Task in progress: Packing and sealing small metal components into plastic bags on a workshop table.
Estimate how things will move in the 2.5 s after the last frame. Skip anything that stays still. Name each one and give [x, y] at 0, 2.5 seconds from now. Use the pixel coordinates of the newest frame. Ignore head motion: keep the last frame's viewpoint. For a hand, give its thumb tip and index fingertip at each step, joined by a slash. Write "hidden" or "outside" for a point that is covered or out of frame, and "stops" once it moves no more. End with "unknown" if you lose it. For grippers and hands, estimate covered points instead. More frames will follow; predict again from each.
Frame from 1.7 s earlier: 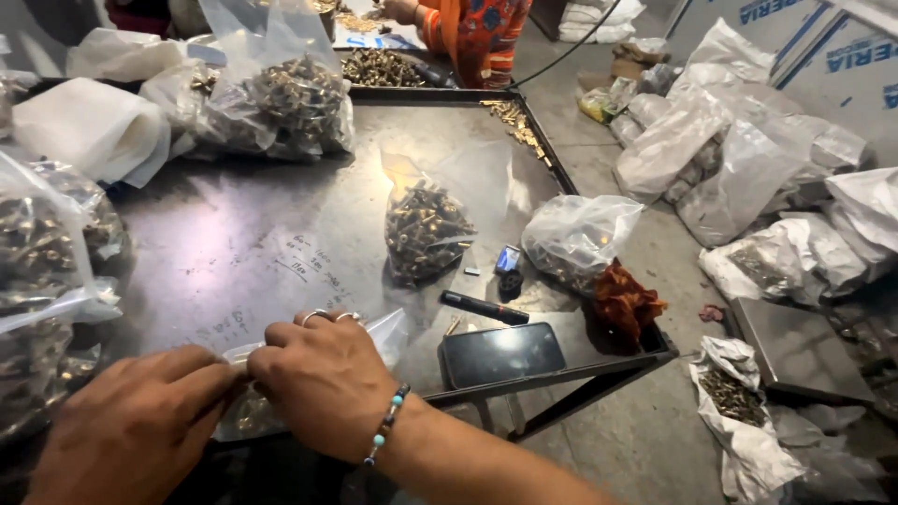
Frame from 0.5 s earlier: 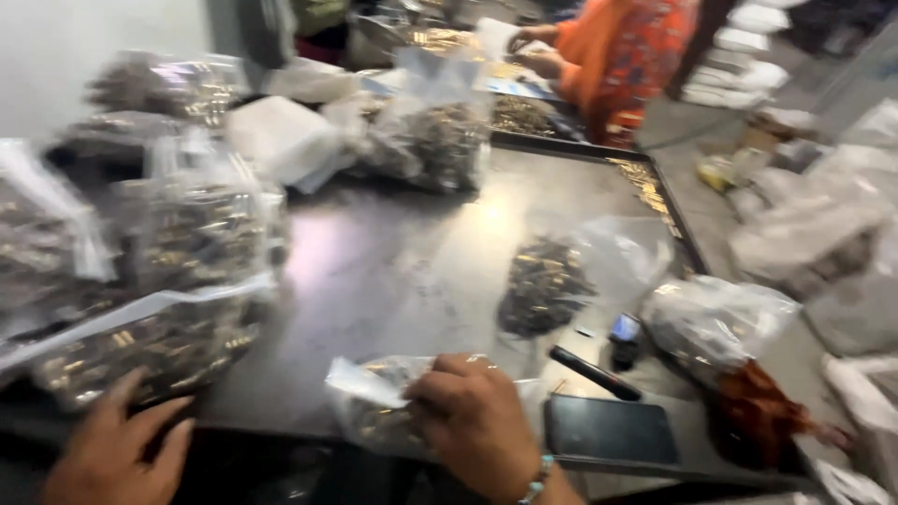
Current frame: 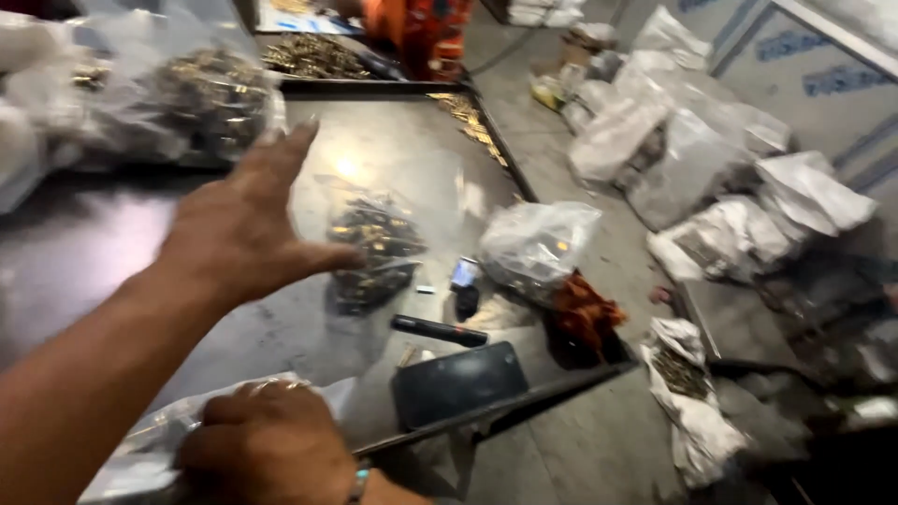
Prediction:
crumpled orange cloth: [584, 317] [616, 330]
left hand: [352, 259]/[300, 124] [580, 322]/[626, 289]

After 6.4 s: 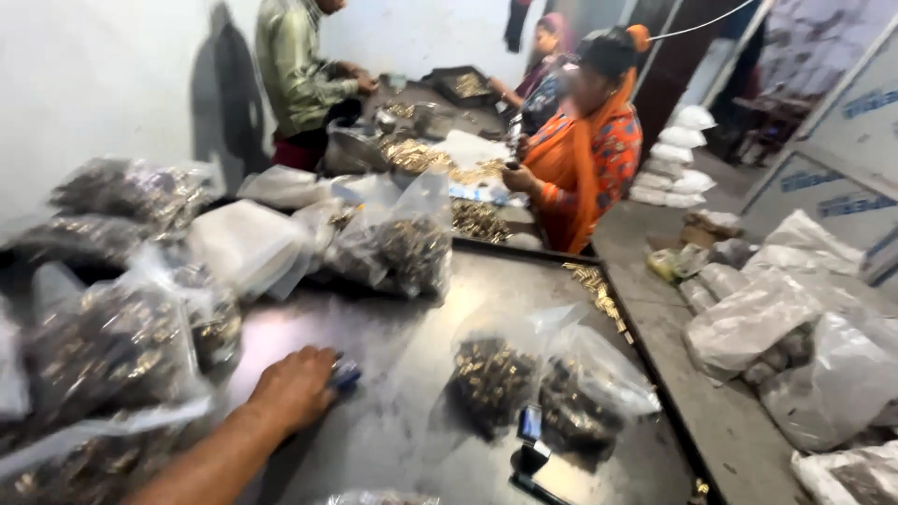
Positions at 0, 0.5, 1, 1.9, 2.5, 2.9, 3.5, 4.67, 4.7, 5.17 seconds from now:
blue stapler: [342, 375] outside outside outside outside outside outside [228, 487] stops
handful of small brass fittings: hidden hidden hidden hidden hidden hidden hidden [489, 340] [489, 340] [534, 338]
left hand: [333, 394]/[327, 364] outside outside outside outside outside outside [321, 501]/[324, 463] [319, 501]/[323, 462] [258, 493]/[262, 459]

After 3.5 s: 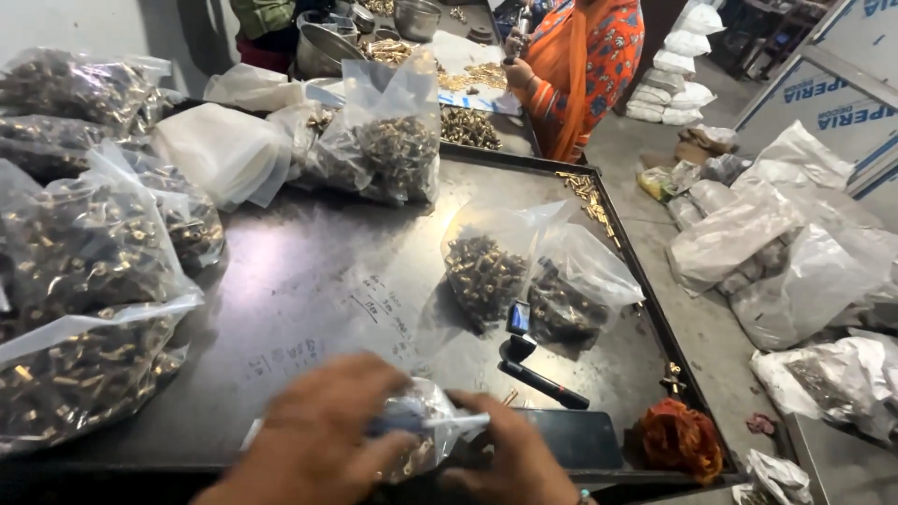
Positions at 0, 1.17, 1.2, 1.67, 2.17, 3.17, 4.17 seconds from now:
clear bag of brass parts: [421, 435] hidden hidden hidden hidden [407, 415] [407, 415]
blue stapler: [397, 418] [234, 361] stops
handful of small brass fittings: hidden [465, 223] [465, 223] [510, 219] [508, 266] [502, 429] [582, 394]
left hand: [397, 437]/[393, 379] [314, 373]/[313, 342] [313, 372]/[313, 341] [256, 378]/[257, 350] [277, 362]/[296, 339] [434, 401]/[436, 397] [552, 409]/[552, 398]
right hand: [447, 466]/[440, 398] [476, 211]/[482, 181] [475, 217]/[480, 181] [490, 220]/[493, 220] unknown

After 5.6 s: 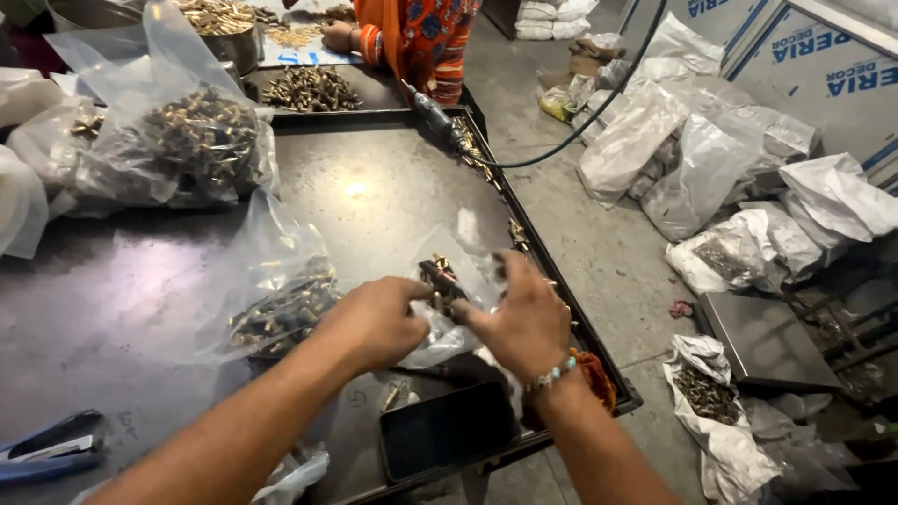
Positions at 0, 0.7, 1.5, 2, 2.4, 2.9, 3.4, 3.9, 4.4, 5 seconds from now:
clear bag of brass parts: [288, 474] [288, 474] [288, 474] [288, 474] [288, 474] outside outside [223, 440] outside outside
clear bag of brass parts: [281, 309] [281, 309] [266, 324] [300, 298] [271, 295] [294, 274] stops
open clear bag of dark metal parts: [452, 306] [482, 291] [506, 300] stops
handful of small brass fittings: [441, 281] [489, 278] hidden hidden hidden hidden hidden hidden hidden hidden
left hand: [420, 324]/[433, 297] [417, 297]/[414, 272] [239, 277]/[244, 246] [254, 284]/[236, 250] [184, 209]/[178, 195] outside outside [103, 426]/[102, 415] [42, 287]/[0, 244] [205, 207]/[240, 193]
right hand: [466, 298]/[497, 270] [569, 239]/[571, 240] [248, 260]/[269, 231] [263, 338]/[302, 305] [269, 351]/[279, 297] outside outside/[263, 457] [283, 467]/[305, 418] [81, 372]/[92, 326] [322, 271]/[326, 247]

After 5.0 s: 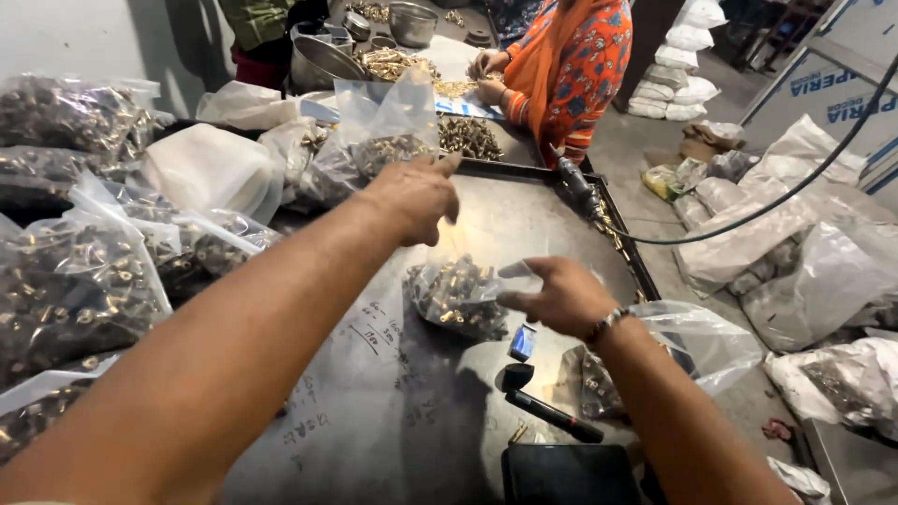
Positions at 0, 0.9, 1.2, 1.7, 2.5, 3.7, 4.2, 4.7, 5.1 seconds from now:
clear bag of brass parts: [457, 295] [390, 472] [385, 500] [376, 440] [373, 476] [379, 460] [383, 469] stops
left hand: [424, 229]/[448, 222] outside outside [260, 419]/[237, 399] outside/[245, 456] [266, 395]/[262, 387] [278, 459]/[289, 395] [294, 503]/[319, 428] [292, 479]/[297, 444]
right hand: [504, 301]/[504, 280] outside outside/[546, 503] [473, 369]/[481, 361] [479, 464]/[481, 421] [502, 405]/[498, 401] [469, 495]/[435, 489] [472, 468]/[458, 409] [472, 471]/[464, 438]

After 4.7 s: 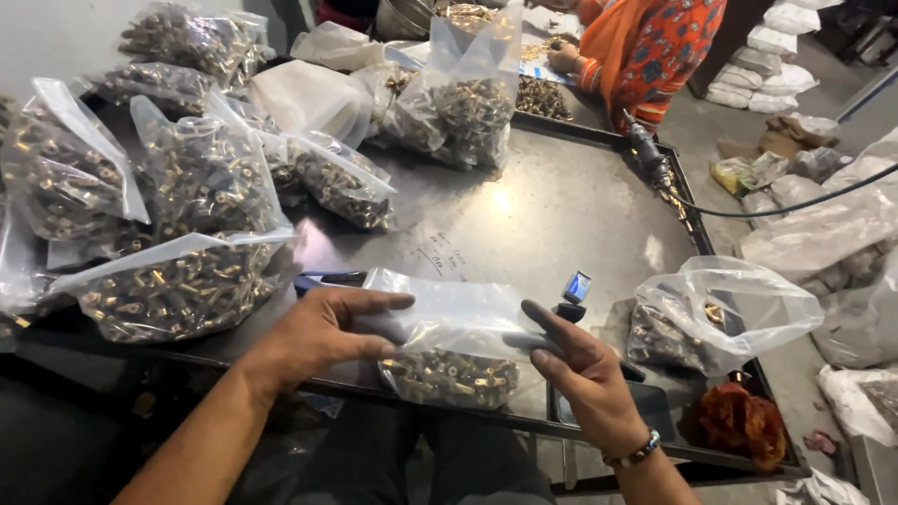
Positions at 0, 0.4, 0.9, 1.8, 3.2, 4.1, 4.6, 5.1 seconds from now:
clear bag of brass parts: [449, 358] [447, 364] [446, 366] [454, 365] [417, 367] [467, 369] [490, 372] [509, 376]
blue stapler: [326, 282] [326, 282] [326, 282] [326, 282] [378, 369] [437, 380] [462, 378] hidden
left hand: [392, 351]/[413, 302] [389, 336]/[391, 314] [396, 336]/[400, 329] [406, 352]/[407, 348] [379, 389]/[397, 328] [421, 392]/[431, 356] [449, 387]/[449, 363] [498, 394]/[499, 372]
right hand: [539, 356]/[530, 310] [535, 364]/[530, 339] [486, 339]/[492, 335] [493, 338]/[496, 339] [428, 361]/[432, 357] [486, 371]/[494, 363] [533, 386]/[527, 360] [557, 387]/[544, 369]

